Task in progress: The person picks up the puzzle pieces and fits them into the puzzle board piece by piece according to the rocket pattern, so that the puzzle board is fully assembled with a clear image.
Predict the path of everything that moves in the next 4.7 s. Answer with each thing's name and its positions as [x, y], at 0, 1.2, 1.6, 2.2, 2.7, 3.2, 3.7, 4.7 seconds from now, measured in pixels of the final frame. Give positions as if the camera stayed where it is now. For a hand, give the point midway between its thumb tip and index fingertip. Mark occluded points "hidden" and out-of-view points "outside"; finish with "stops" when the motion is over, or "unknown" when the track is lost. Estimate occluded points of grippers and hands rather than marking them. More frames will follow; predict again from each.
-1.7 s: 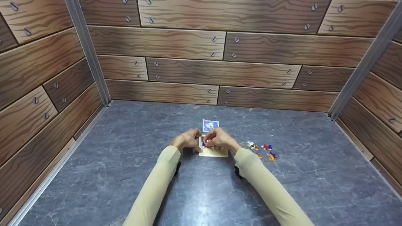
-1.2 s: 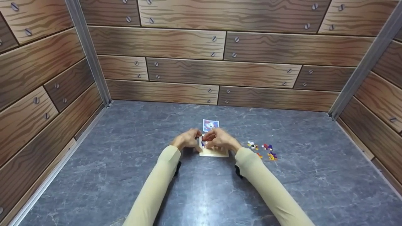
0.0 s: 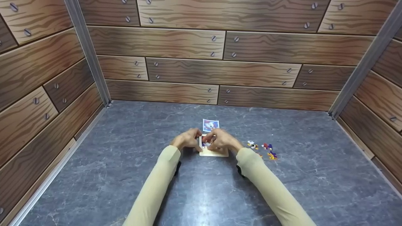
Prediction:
right hand: [213, 148] [212, 147] [215, 143] [235, 141] [250, 145] [254, 147] stops

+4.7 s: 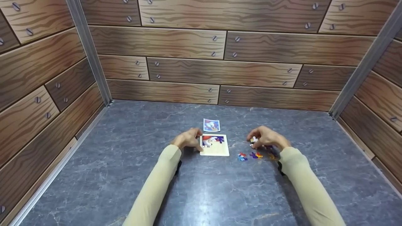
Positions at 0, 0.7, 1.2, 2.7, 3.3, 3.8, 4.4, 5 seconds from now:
white and yellow puzzle piece: [254, 141] [243, 136] [235, 137] [213, 144] stops
right hand: [255, 146] [245, 140] [239, 138] [219, 145] stops

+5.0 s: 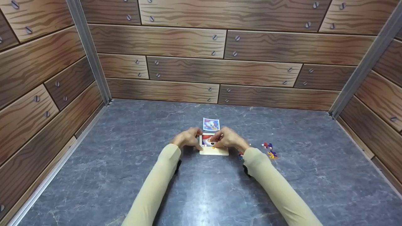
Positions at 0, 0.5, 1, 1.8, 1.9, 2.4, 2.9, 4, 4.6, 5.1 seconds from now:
right hand: [219, 147] [220, 147] [220, 146] [231, 140] [233, 140] [242, 140] [256, 140] [272, 147] stops

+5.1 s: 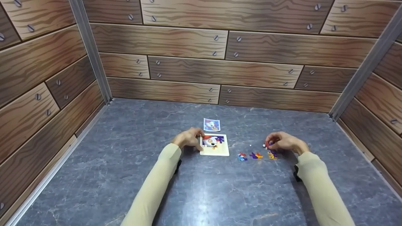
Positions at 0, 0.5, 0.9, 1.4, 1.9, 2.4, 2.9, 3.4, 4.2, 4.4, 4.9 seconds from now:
red and purple puzzle piece: [268, 144] [259, 141] [251, 138] [238, 139] [226, 143] [222, 143] stops
right hand: [271, 148] [263, 142] [256, 139] [244, 140] [230, 144] [226, 145] [225, 145] [225, 146] [231, 147] [237, 150] [244, 157]

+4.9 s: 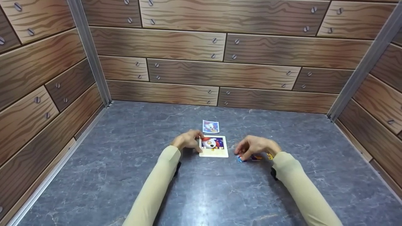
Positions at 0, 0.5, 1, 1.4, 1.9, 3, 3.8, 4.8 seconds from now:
blue and red puzzle piece: [241, 158] [240, 158] [235, 152] [226, 152] [216, 151] [207, 148] stops
right hand: [243, 159] [245, 162] [238, 154] [230, 152] [220, 152] [211, 151] stops

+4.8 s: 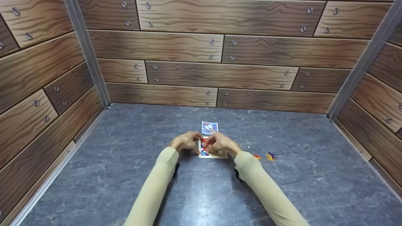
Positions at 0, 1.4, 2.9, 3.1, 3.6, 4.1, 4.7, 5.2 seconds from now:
purple and orange puzzle piece: [256, 156] [256, 156] [254, 157] [254, 157] [254, 157] [252, 156] [243, 158] [228, 156]
right hand: [213, 152] [225, 146] [256, 158] [257, 159] [258, 160] [256, 159] [246, 160] [232, 156]

